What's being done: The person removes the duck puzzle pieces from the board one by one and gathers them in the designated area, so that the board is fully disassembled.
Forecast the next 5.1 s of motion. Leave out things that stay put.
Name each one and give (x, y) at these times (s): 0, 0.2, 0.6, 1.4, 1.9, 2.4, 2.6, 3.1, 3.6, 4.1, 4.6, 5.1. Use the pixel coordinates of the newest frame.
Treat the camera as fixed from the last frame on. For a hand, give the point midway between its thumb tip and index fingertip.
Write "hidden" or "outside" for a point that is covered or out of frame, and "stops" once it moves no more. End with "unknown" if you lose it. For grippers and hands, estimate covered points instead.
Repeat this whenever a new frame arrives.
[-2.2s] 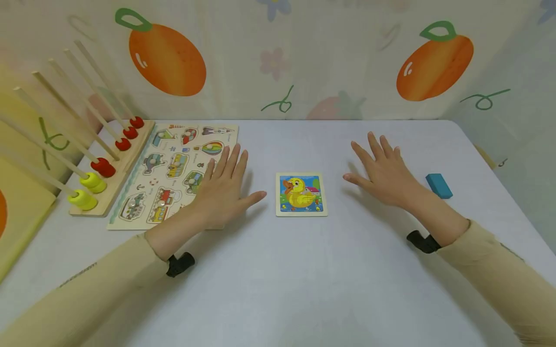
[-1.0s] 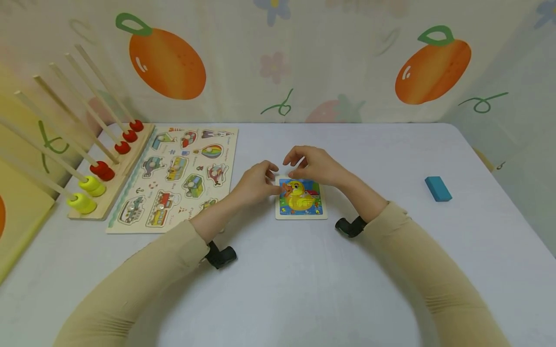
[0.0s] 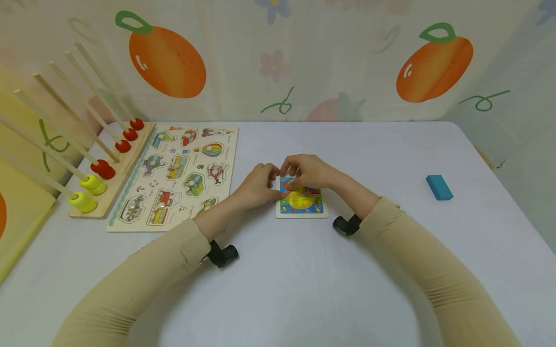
blue puzzle piece with orange duck beak: (287, 183) (287, 183) (287, 183) (287, 183) (287, 183) (287, 183) (287, 183) (287, 181) (291, 177) (305, 169) (324, 160) (332, 160)
right hand: (279, 182) (279, 182) (279, 183) (278, 182) (278, 183) (278, 181) (278, 181) (279, 179) (284, 173) (300, 164) (319, 157) (328, 155)

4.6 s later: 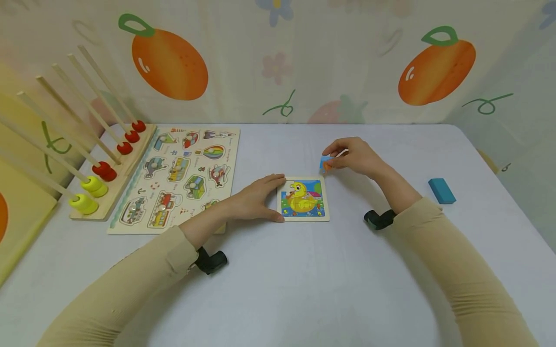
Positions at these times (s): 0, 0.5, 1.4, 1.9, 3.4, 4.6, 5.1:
right hand: (320, 160) (329, 158) (330, 164) (329, 163) (297, 175) (290, 189) (290, 189)

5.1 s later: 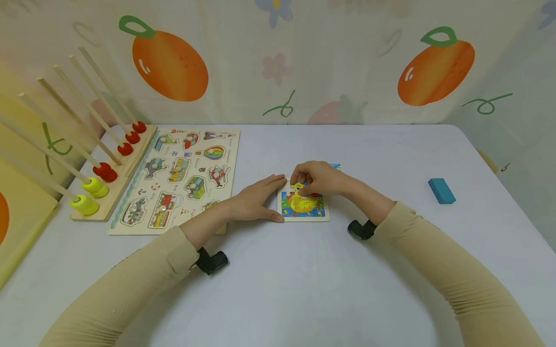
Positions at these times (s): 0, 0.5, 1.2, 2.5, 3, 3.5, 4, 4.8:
puzzle piece with yellow duck head: (299, 187) (300, 186) (299, 184) (308, 173) (328, 167) (346, 163) (352, 167) (351, 169)
right hand: (291, 190) (290, 189) (290, 186) (301, 170) (322, 163) (341, 158) (347, 162) (347, 165)

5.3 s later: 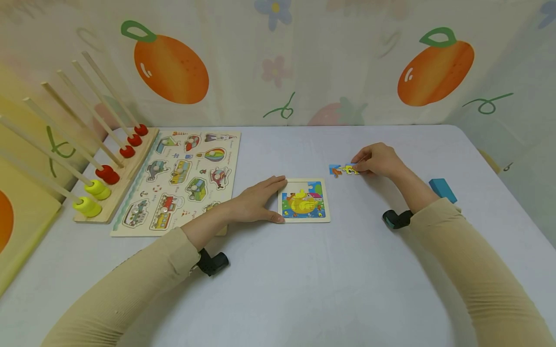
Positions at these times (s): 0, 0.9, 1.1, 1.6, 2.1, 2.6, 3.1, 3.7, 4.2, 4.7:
right hand: (347, 166) (341, 159) (331, 164) (313, 178) (307, 191) (307, 193) (307, 193) (307, 194) (306, 190) (306, 188)

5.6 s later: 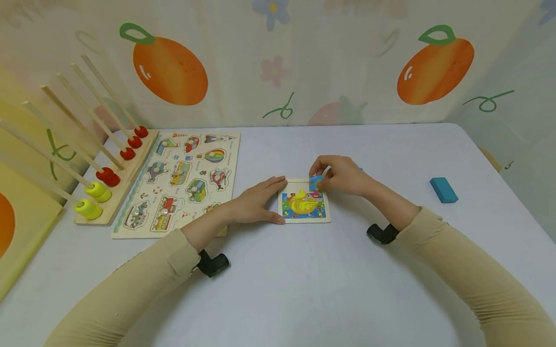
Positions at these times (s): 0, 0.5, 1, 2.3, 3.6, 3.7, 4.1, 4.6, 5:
blue puzzle piece with green and pink patches: (316, 182) (327, 172) (351, 160) (370, 170) stops
right hand: (309, 181) (322, 169) (346, 157) (365, 165) (368, 162) (369, 159) (364, 153) (348, 154) (328, 159)

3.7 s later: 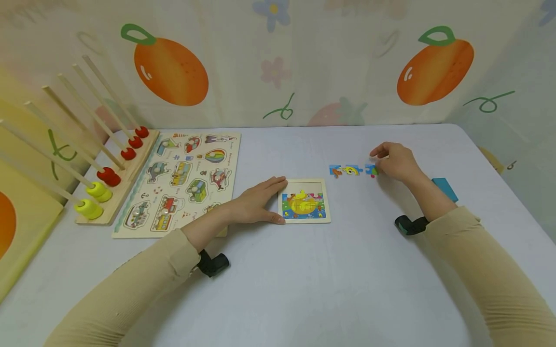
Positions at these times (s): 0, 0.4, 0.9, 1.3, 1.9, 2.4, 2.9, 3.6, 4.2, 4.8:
right hand: (369, 159) (364, 153) (348, 154) (328, 160) (300, 172) (282, 186) (287, 199) (287, 201) (288, 200) (288, 193)

